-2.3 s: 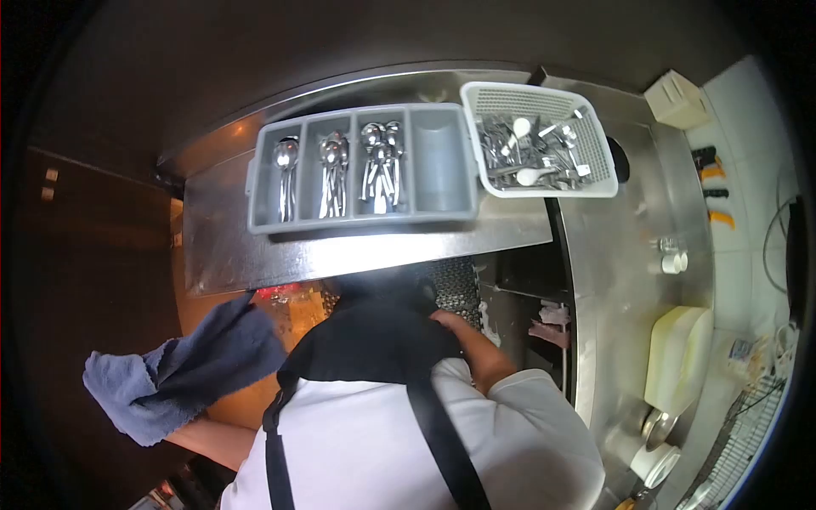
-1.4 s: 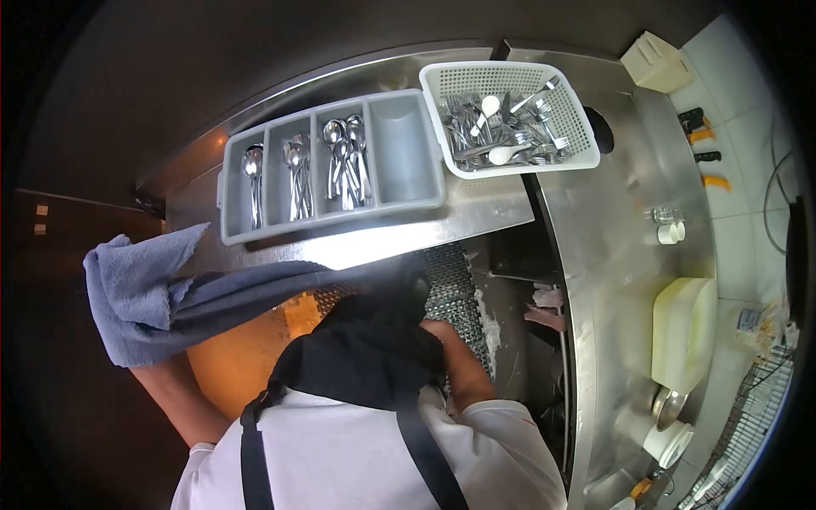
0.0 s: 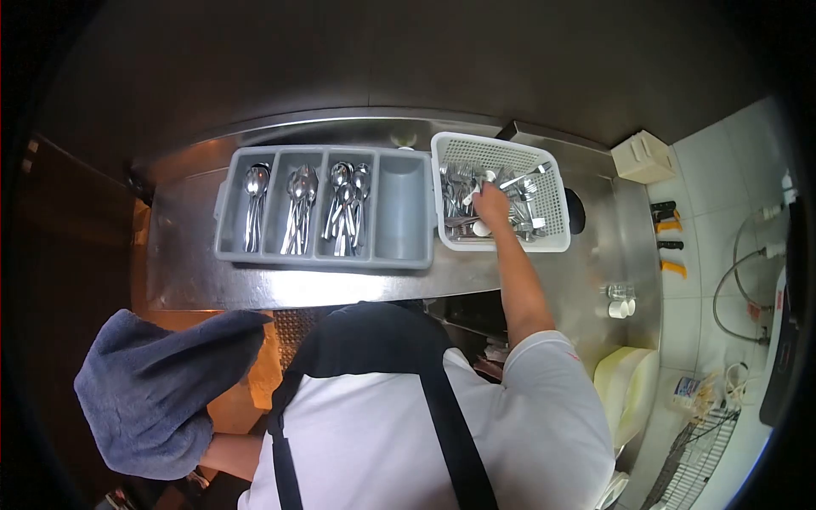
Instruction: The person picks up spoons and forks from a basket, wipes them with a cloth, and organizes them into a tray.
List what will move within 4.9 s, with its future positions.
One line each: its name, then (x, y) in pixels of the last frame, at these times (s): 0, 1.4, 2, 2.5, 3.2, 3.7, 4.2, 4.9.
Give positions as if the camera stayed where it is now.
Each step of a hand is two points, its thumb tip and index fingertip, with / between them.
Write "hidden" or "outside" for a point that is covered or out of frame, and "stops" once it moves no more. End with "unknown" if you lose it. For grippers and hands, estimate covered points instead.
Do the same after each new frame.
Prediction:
blue cloth: (159, 382) (173, 384) (167, 382) (171, 359) (335, 265) (287, 287) (289, 299) (300, 302)
bunch of metal forks: (462, 189) (458, 189) (462, 184) (484, 182) (368, 211) (298, 218) (275, 253) (274, 254)
left hand: (154, 366)/(131, 354) (179, 362)/(161, 348) (179, 368)/(165, 356) (187, 339)/(175, 325) (361, 237)/(364, 229) (314, 268)/(317, 253) (298, 266)/(300, 267) (303, 277)/(307, 278)
right hand: (478, 192)/(484, 190) (443, 193)/(464, 181) (453, 192)/(470, 172) (483, 170)/(488, 164) (346, 219)/(345, 202) (286, 243)/(294, 214) (460, 180)/(470, 184) (478, 186)/(482, 187)

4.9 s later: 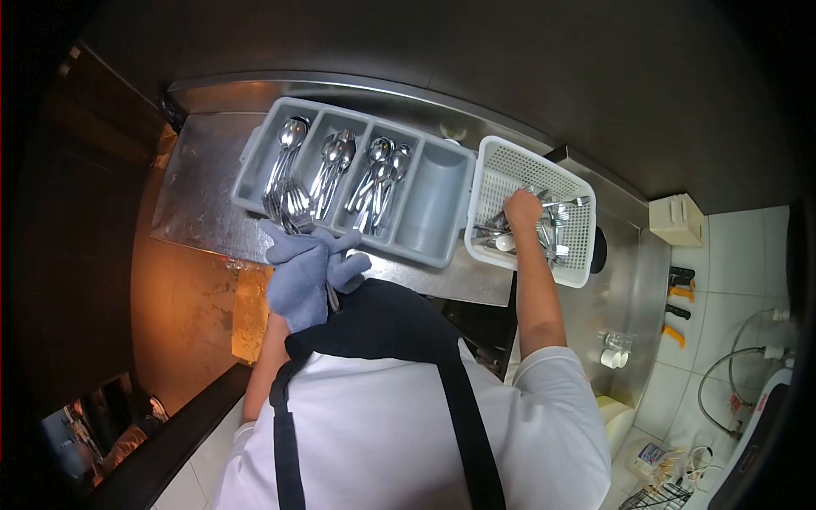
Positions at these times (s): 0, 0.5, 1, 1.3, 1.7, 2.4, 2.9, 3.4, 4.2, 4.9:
blue cloth: (307, 272) (296, 274) (301, 265) (284, 271) (185, 250) (145, 261) (228, 253) (251, 249) (265, 277) (317, 268)
bunch of metal forks: (293, 214) (282, 215) (292, 205) (278, 215) (139, 198) (76, 232) (127, 197) (233, 214) (210, 213) (311, 222)
metal fork: hidden (511, 205) (391, 223) (291, 205) hidden hidden hidden hidden hidden hidden
left hand: (318, 247)/(321, 249) (303, 251)/(308, 253) (310, 239)/(326, 233) (310, 255)/(313, 255) (161, 225)/(164, 214) (105, 240)/(105, 233) (137, 211)/(142, 204) (251, 281)/(246, 267) (234, 275)/(216, 263) (320, 282)/(320, 280)
right hand: (514, 199)/(518, 201) (508, 190)/(516, 193) (392, 186)/(388, 192) (300, 204)/(309, 197) (271, 288)/(264, 257) (290, 284)/(295, 264) (371, 231)/(386, 209) (233, 239)/(237, 239) (321, 265)/(323, 252) (367, 227)/(358, 226)

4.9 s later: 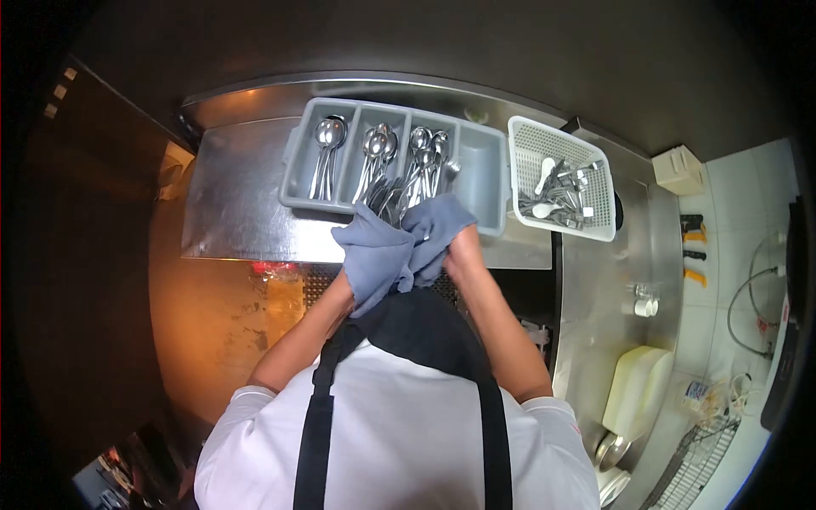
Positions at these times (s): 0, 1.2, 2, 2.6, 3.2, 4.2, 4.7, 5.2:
blue cloth: (398, 247) (444, 268) (448, 248) (436, 247) (424, 256) (425, 247) stops
bunch of metal forks: (385, 204) (445, 231) (425, 217) (416, 208) (416, 216) (413, 209) (423, 205) (423, 215)
small metal fork: (445, 186) (483, 180) (483, 180) (483, 180) (483, 180) (483, 180) (483, 180) hidden
left hand: (402, 260)/(401, 259) (469, 297)/(453, 274) (452, 275)/(429, 261) (444, 264)/(432, 255) (436, 250)/(426, 246) (434, 254)/(425, 249) (437, 248)/(437, 244) (436, 259)/(430, 243)
right hand: (442, 202)/(431, 203) (470, 221)/(469, 212) (500, 193)/(495, 185) (461, 212)/(452, 205) (455, 216)/(445, 211) (449, 203)/(444, 199) (453, 222)/(446, 213) (455, 204)/(451, 199)

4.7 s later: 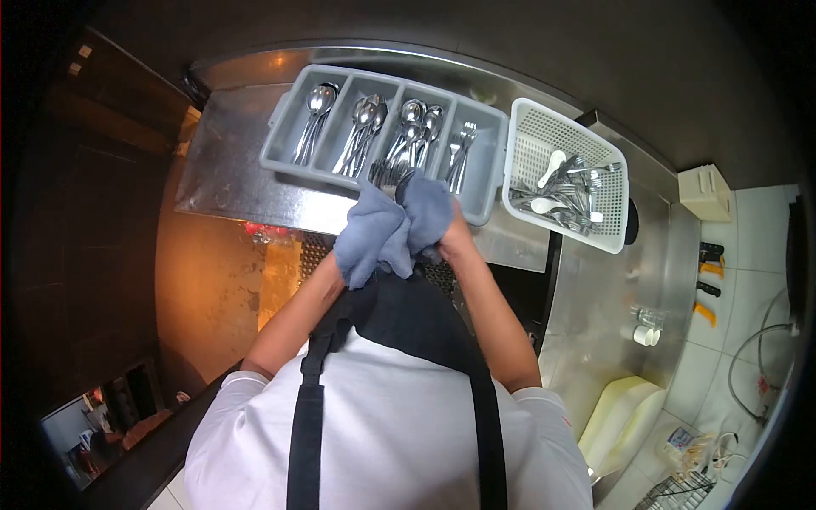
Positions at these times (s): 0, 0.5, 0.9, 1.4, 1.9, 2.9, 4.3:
blue cloth: (391, 227) (386, 227) (380, 230) (390, 226) (392, 217) (391, 228) (375, 216)
bunch of metal forks: (389, 177) (385, 187) (378, 182) (392, 181) (392, 187) (384, 181) (371, 175)
left hand: (397, 225)/(401, 222) (392, 238)/(389, 219) (392, 228)/(388, 225) (396, 216)/(387, 214) (395, 229)/(390, 206) (400, 222)/(388, 219) (371, 197)/(353, 180)
right hand: (421, 200)/(417, 189) (425, 180)/(423, 174) (413, 196)/(405, 193) (417, 191)/(422, 182) (450, 163)/(443, 162) (434, 188)/(418, 188) (416, 167)/(418, 156)

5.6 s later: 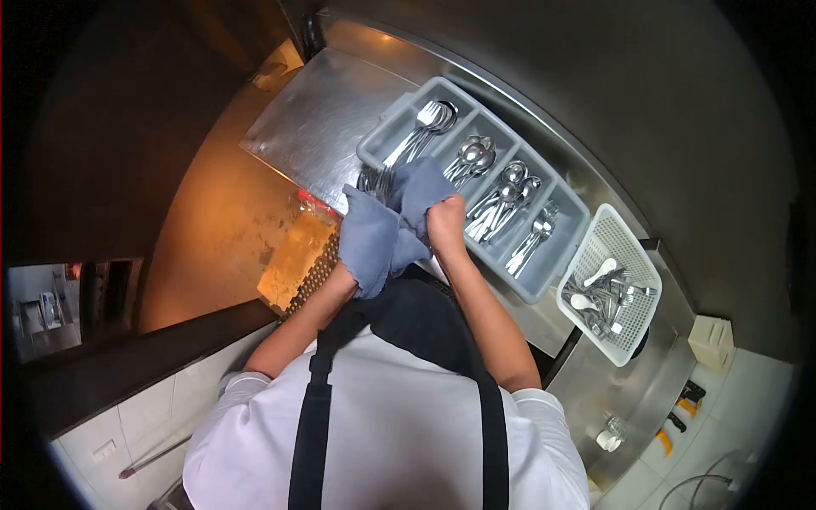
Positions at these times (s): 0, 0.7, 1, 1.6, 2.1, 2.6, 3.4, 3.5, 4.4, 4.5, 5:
blue cloth: (390, 223) (401, 241) (400, 237) (394, 238) (418, 249) (457, 273) (421, 254) (423, 247) (411, 234) (410, 238) (397, 253)
bunch of metal forks: (374, 185) (395, 194) (381, 194) (397, 195) (418, 205) (459, 230) (430, 206) (420, 203) (407, 203) stops
left hand: (400, 232)/(370, 212) (414, 236)/(410, 233) (383, 237)/(375, 228) (397, 222)/(381, 200) (423, 228)/(408, 210) (460, 262)/(455, 235) (427, 226)/(414, 215) (417, 221)/(403, 208) (423, 276)/(396, 243) (413, 259)/(396, 234) (404, 239)/(391, 227)
right hand: (426, 191)/(419, 182) (436, 222)/(429, 214) (448, 187)/(437, 184) (436, 210)/(429, 203) (461, 219)/(451, 212) (526, 249)/(511, 242) (458, 234)/(448, 228) (476, 213)/(467, 204) (469, 181)/(463, 173) (458, 198)/(449, 192) (426, 223)/(418, 217)

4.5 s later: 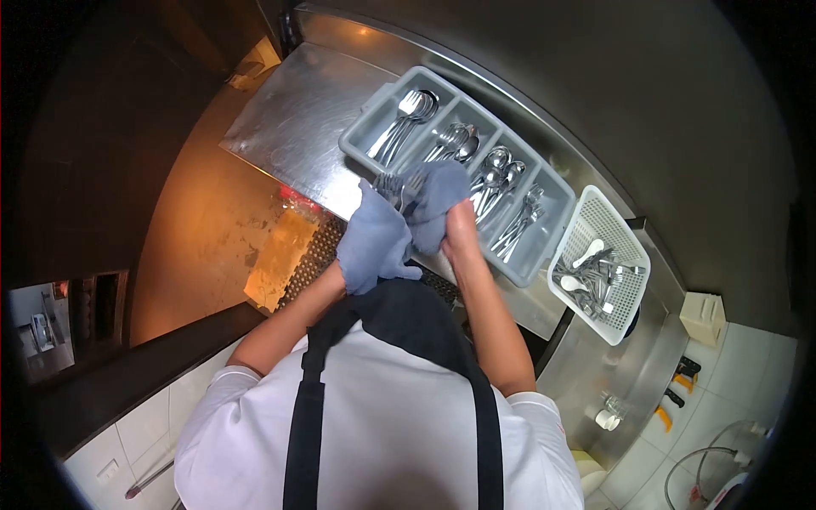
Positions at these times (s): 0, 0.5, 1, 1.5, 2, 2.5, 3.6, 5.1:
blue cloth: (398, 227) (385, 243) (384, 245) (408, 239) (438, 261) (453, 268) (457, 266) (428, 261)
bunch of metal forks: (389, 189) (386, 193) (387, 198) (406, 198) (451, 230) (474, 235) (477, 232) hidden
left hand: (402, 248)/(383, 224) (392, 229)/(378, 218) (416, 255)/(391, 217) (411, 232)/(398, 202) (433, 255)/(422, 242) (461, 256)/(450, 235) (459, 307)/(443, 264) (480, 260)/(478, 242)
right hand: (444, 184)/(435, 179) (414, 211)/(405, 205) (412, 223)/(403, 214) (448, 207)/(433, 203) (487, 239)/(478, 230) (495, 254)/(490, 248) (512, 246)/(496, 242) (483, 291)/(480, 285)

